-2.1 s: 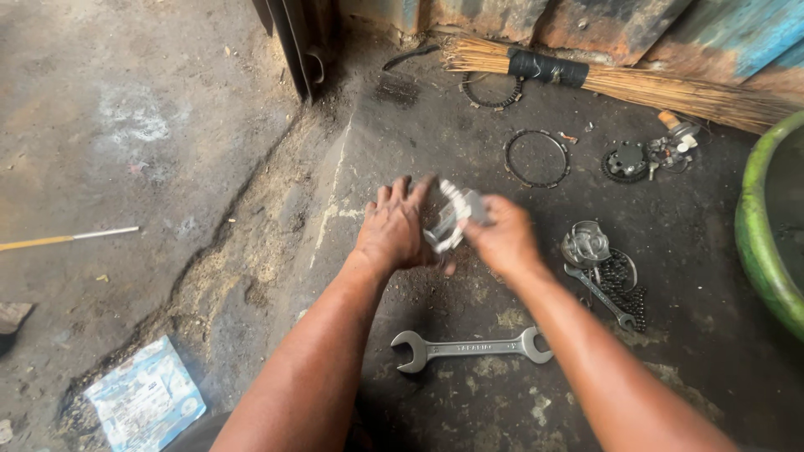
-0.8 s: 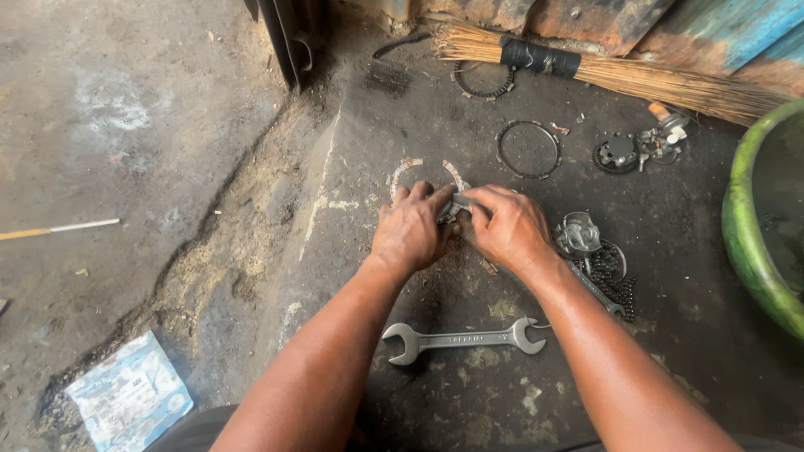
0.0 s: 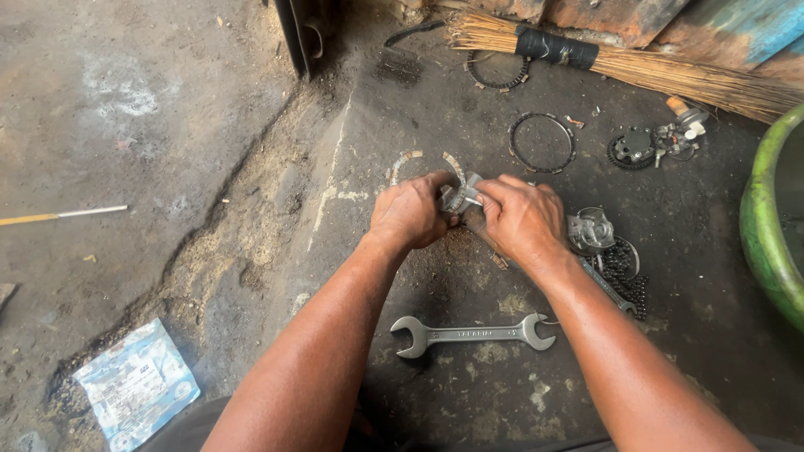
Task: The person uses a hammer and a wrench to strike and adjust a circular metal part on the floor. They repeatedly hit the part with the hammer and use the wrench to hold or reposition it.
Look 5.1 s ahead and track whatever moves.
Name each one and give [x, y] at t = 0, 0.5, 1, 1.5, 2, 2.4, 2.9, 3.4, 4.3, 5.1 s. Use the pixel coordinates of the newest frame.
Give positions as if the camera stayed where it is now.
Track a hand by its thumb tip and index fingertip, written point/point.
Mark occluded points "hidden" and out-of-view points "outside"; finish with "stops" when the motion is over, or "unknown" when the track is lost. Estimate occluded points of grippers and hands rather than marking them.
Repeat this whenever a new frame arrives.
flat steel blade with a hole: [480, 202] [509, 210] [522, 217] [523, 214] [526, 215] [528, 215] [522, 220] [525, 219] [528, 213] [526, 220]
left hand: [455, 221]/[452, 187] [454, 222]/[464, 170] [461, 218]/[466, 173] [456, 221]/[468, 176] [454, 220]/[468, 176] [460, 213]/[469, 177] [459, 218]/[456, 186] [458, 209]/[469, 178] stops
right hand: [486, 199]/[480, 187] [481, 196]/[480, 182] [471, 208]/[471, 198] [477, 201]/[475, 198] [480, 205]/[475, 199] [482, 201]/[478, 197] [480, 210]/[474, 206] stops

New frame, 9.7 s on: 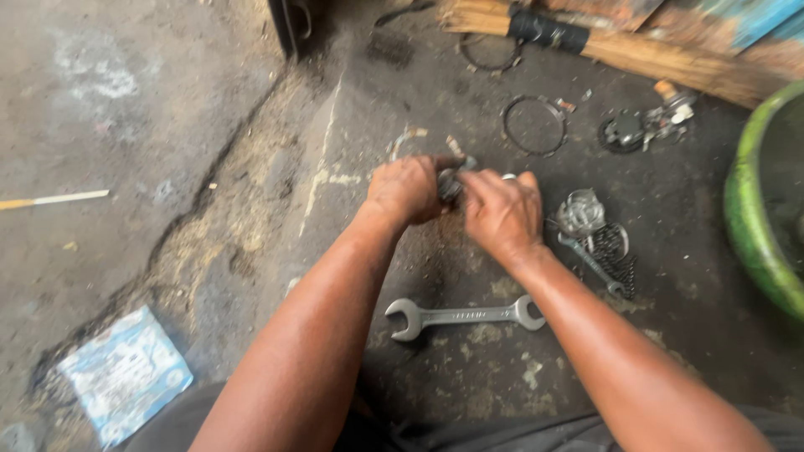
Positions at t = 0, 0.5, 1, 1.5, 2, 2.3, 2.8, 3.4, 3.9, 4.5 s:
left hand: [450, 204]/[460, 158] [450, 206]/[459, 160] [445, 208]/[456, 162] [447, 202]/[456, 161] [447, 206]/[458, 164] [445, 211]/[458, 162] [446, 208]/[460, 163] [447, 202]/[459, 159] [445, 203]/[459, 160] [436, 213]/[435, 152]
right hand: [473, 188]/[461, 178] [463, 197]/[453, 193] [465, 189]/[457, 181] [465, 188]/[458, 181] [462, 195]/[456, 192] [469, 189]/[458, 182] [466, 197]/[456, 188] [463, 193]/[455, 183] [459, 205]/[452, 202] [460, 192]/[452, 178]

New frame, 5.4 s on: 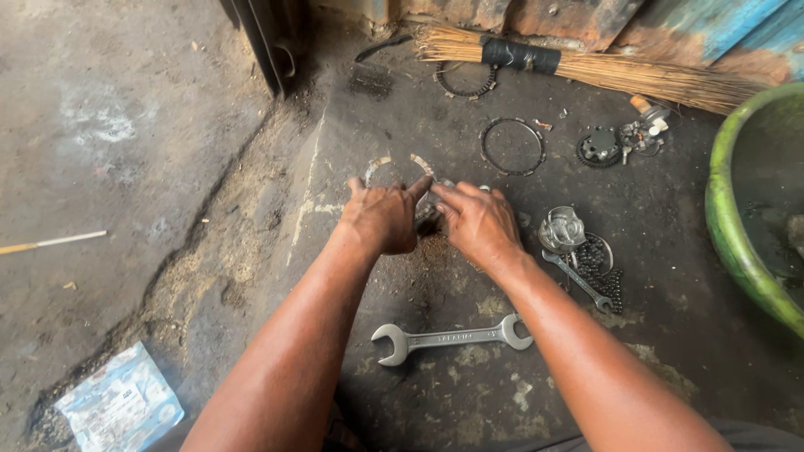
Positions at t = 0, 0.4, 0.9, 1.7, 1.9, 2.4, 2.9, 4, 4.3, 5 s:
broken circular metal part: [410, 191] [423, 202] [423, 218] [426, 207] [430, 205] stops
flat steel blade with a hole: [484, 208] [487, 234] [490, 167] [445, 170] [454, 157] [451, 159] [454, 159] [460, 154] [466, 149] [459, 155]
left hand: [417, 234]/[423, 175] [423, 245]/[422, 164] [432, 257]/[418, 185] [439, 245]/[428, 169] stops
right hand: [440, 207]/[435, 187] [468, 198]/[457, 182] [460, 181]/[443, 197] [441, 197]/[444, 189] [448, 189]/[455, 190] [441, 195]/[455, 198] [439, 200]/[448, 198] [443, 198]/[459, 204] [445, 187]/[459, 191] [445, 209]/[450, 206]

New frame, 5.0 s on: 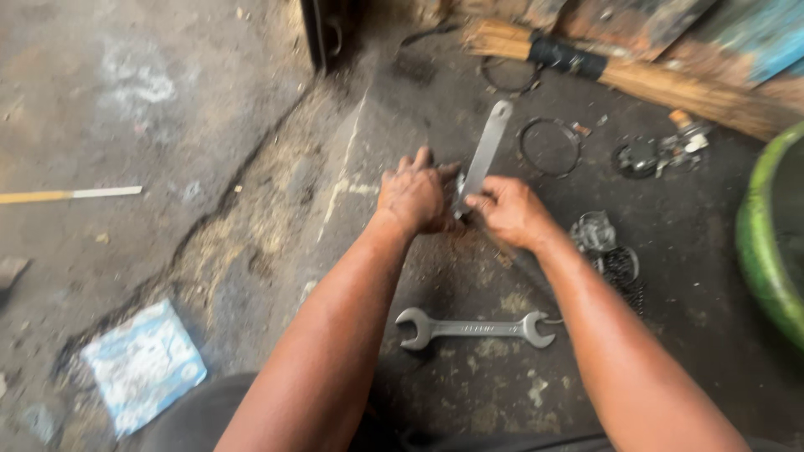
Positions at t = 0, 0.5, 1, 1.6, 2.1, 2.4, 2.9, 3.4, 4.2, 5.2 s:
flat steel blade with a hole: [486, 149] [491, 156] [487, 151] [500, 151] [490, 156] [496, 154] [497, 161] [516, 163] [494, 181] [509, 174]
left hand: [459, 231]/[455, 166] [465, 231]/[456, 161] [463, 231]/[455, 163] [465, 228]/[454, 162] [464, 227]/[454, 160] [465, 229]/[455, 161] [465, 224]/[453, 155] [469, 227]/[449, 156] [469, 239]/[440, 154] [470, 232]/[438, 152]
right hand: [466, 202]/[470, 200] [470, 186]/[486, 193] [467, 191]/[486, 202] [473, 186]/[483, 194] [467, 196]/[482, 209] [471, 194]/[483, 199] [468, 199]/[478, 202] [477, 194]/[482, 190] [485, 180]/[480, 172] [485, 181]/[478, 180]

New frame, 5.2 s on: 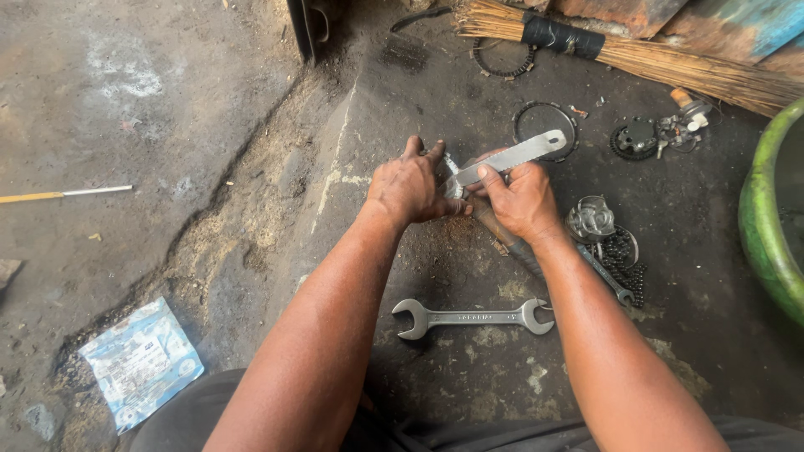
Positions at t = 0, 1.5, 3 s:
flat steel blade with a hole: [506, 159] [497, 162] [485, 147]

